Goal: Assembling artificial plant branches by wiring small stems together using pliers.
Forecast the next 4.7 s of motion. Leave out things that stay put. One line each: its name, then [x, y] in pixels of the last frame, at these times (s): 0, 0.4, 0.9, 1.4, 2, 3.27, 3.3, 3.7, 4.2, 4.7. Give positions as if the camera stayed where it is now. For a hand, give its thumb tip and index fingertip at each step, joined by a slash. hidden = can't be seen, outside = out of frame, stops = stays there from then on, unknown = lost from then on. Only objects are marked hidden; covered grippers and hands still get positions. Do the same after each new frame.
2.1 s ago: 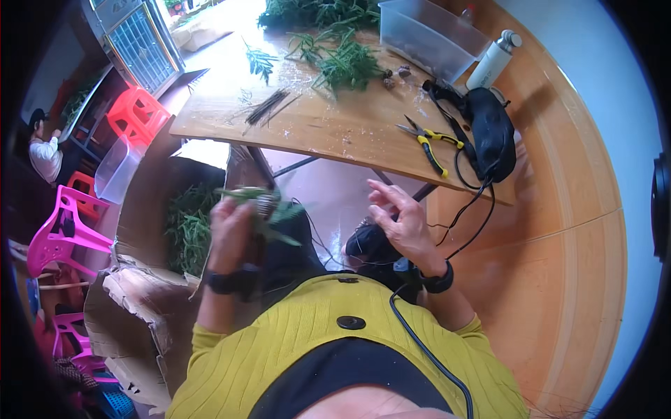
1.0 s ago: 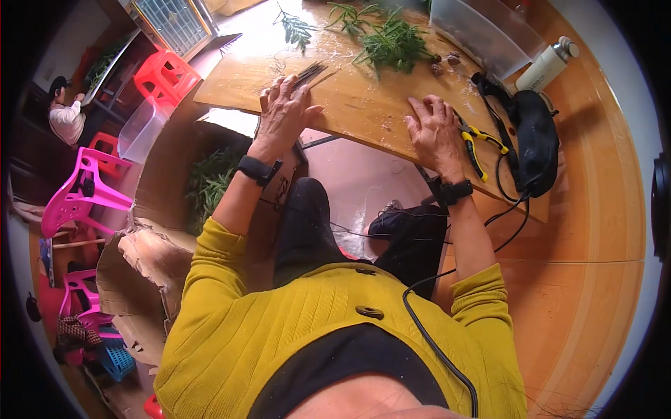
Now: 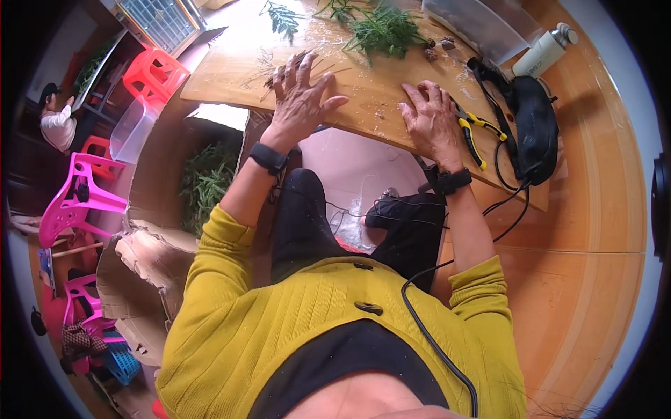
small frosted pine cone: [430, 53] [430, 53] [430, 53] [430, 53] [430, 53] [387, 139] [386, 144] [392, 191] [390, 205] [389, 210]
thin dark wire piece: hidden hidden hidden hidden hidden [440, 100] [432, 106] [402, 181] [397, 218] [394, 220]
left hand: [342, 101]/[327, 71] [359, 125]/[345, 95] [344, 134]/[353, 119] [329, 118]/[335, 108] [401, 128]/[404, 119] [381, 141]/[380, 130] [380, 146]/[380, 134] [390, 201]/[392, 179] [387, 215]/[389, 192] [385, 219]/[388, 197]

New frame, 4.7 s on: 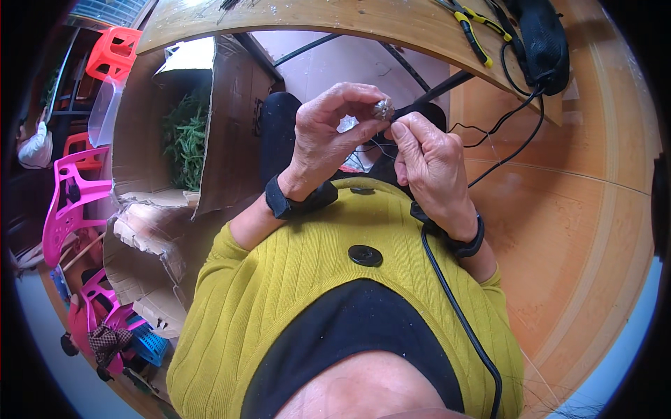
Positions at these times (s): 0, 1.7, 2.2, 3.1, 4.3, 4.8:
small frosted pine cone: [383, 109] [383, 105] [386, 110] [382, 105] [387, 108] [392, 135]
left hand: [379, 122]/[380, 94] [373, 115]/[385, 97] [373, 121]/[385, 103] [372, 113]/[384, 98] [380, 117]/[392, 102] [389, 140]/[398, 136]
right hand: [394, 124]/[392, 137] [393, 123]/[393, 130] [396, 123]/[396, 130] [395, 125]/[395, 130] [395, 130]/[394, 135] [408, 122]/[412, 121]

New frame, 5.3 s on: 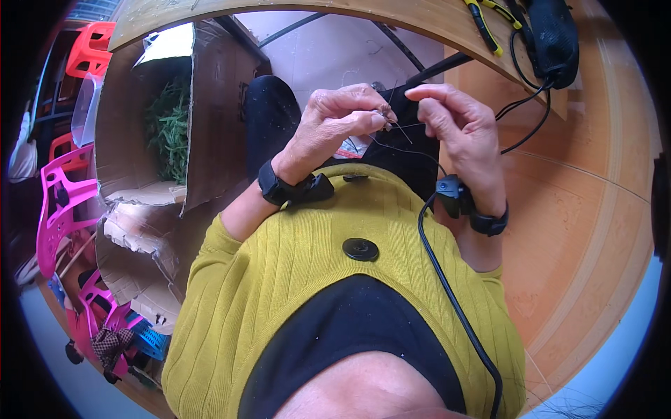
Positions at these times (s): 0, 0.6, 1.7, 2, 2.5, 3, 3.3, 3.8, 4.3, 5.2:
yellow-handled needle-nose pliers: [481, 7] [481, 7] [481, 7] [481, 7] [481, 7] [481, 7] [481, 7] [481, 7] [481, 7] [416, 129]
small frosted pine cone: [386, 118] [384, 116] [378, 99] [380, 103] [382, 105] [394, 128] hidden hidden hidden [351, 85]
thin dark wire piece: [399, 127] [388, 112] [397, 106] [387, 117] [388, 104] hidden hidden hidden hidden [359, 70]
left hand: [378, 122]/[393, 116] [382, 124]/[394, 117] [360, 97]/[382, 90] [368, 96]/[388, 94] [375, 109]/[392, 101] [389, 129]/[401, 123] [394, 134]/[401, 127] [385, 117]/[393, 102] [353, 88]/[362, 85] [348, 89]/[358, 83]
right hand: [420, 108]/[410, 106] [399, 113]/[393, 93] [400, 91]/[398, 89] [389, 94]/[388, 90] [384, 110]/[394, 95] [394, 115]/[404, 114] [401, 113]/[413, 120] [388, 89]/[401, 97] [461, 20]/outside [433, 148]/[419, 101]

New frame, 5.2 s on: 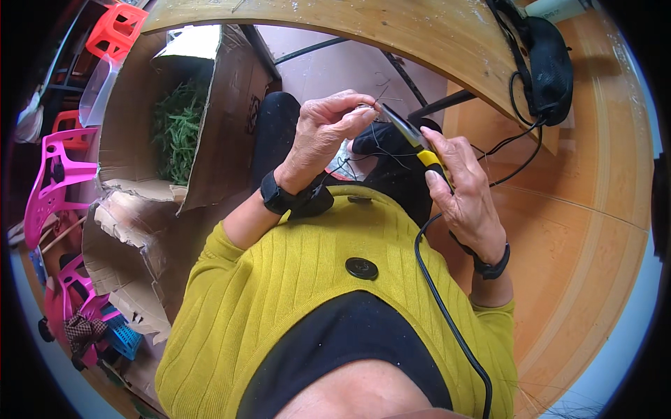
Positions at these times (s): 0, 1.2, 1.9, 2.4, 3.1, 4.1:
yellow-handled needle-nose pliers: [425, 154] [424, 168] [420, 175] [420, 167] [423, 167] [429, 167]
small frosted pine cone: [371, 109] [376, 117] [374, 128] [375, 121] stops
thin dark wire piece: [381, 96] [387, 109] [388, 122] [389, 116] stops
left hand: [368, 112]/[378, 108] [386, 121]/[388, 103] [388, 133]/[387, 122] [382, 133]/[382, 120] [388, 125]/[391, 112] [391, 129]/[394, 107]
right hand: [437, 174]/[429, 130] [427, 183]/[424, 146] [422, 188]/[422, 149] [420, 176]/[419, 143] [425, 181]/[423, 148] [434, 184]/[429, 148]

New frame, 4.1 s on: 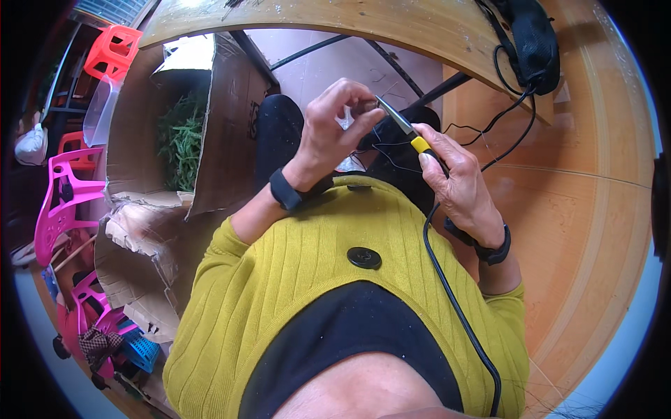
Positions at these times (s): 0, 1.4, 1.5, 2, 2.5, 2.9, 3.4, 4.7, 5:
yellow-handled needle-nose pliers: [420, 144] [461, 17] [469, 20] stops
small frosted pine cone: [366, 106] [342, 80] [347, 78] [370, 92] [386, 91] [391, 91] hidden [441, 112] [438, 105]
thin dark wire piece: [377, 96] [357, 65] [363, 63] [376, 81] hidden hidden hidden hidden hidden
left hand: [378, 110]/[378, 89] [345, 86]/[350, 67] [353, 85]/[353, 64] [377, 104]/[371, 80] [383, 76]/[381, 67] [391, 72]/[385, 66] [394, 71]/[392, 63] outside outside
right hand: [427, 158]/[417, 124] [462, 16]/outside [432, 40]/[429, 28] [387, 84]/[378, 74] [387, 84]/[385, 76] [396, 76]/[394, 73] [397, 74]/[407, 64] [446, 95]/[450, 99] [444, 86]/[446, 90]

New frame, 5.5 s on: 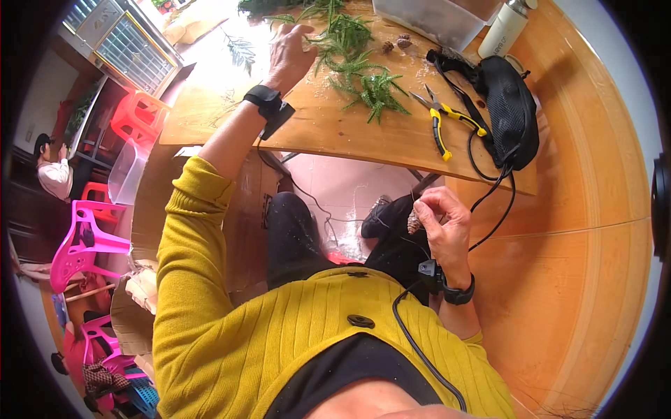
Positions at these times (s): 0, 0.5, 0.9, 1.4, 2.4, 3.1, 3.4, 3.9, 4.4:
small frosted pine cone: [415, 221] [420, 227] [398, 238] [391, 248] [397, 250] [382, 235] [389, 237] stops
green artificial fir sprig: [342, 38] [337, 34] [365, 200] [363, 227] [362, 220] [356, 207] [359, 211] [363, 219] [357, 223]
left hand: [311, 47]/[306, 31] [311, 44]/[315, 42] [349, 199]/[361, 189] [360, 230]/[370, 219] [362, 208]/[365, 206] [364, 208]/[370, 207] [355, 200]/[365, 195] [367, 211]/[368, 195] [358, 213]/[363, 209]
right hand: [418, 203]/[421, 207] [423, 210]/[425, 212] [406, 212]/[402, 211] [394, 226]/[394, 222] [397, 228]/[400, 227] [382, 216]/[382, 212] [389, 215]/[389, 213] [391, 215]/[390, 216] [390, 218]/[389, 218]

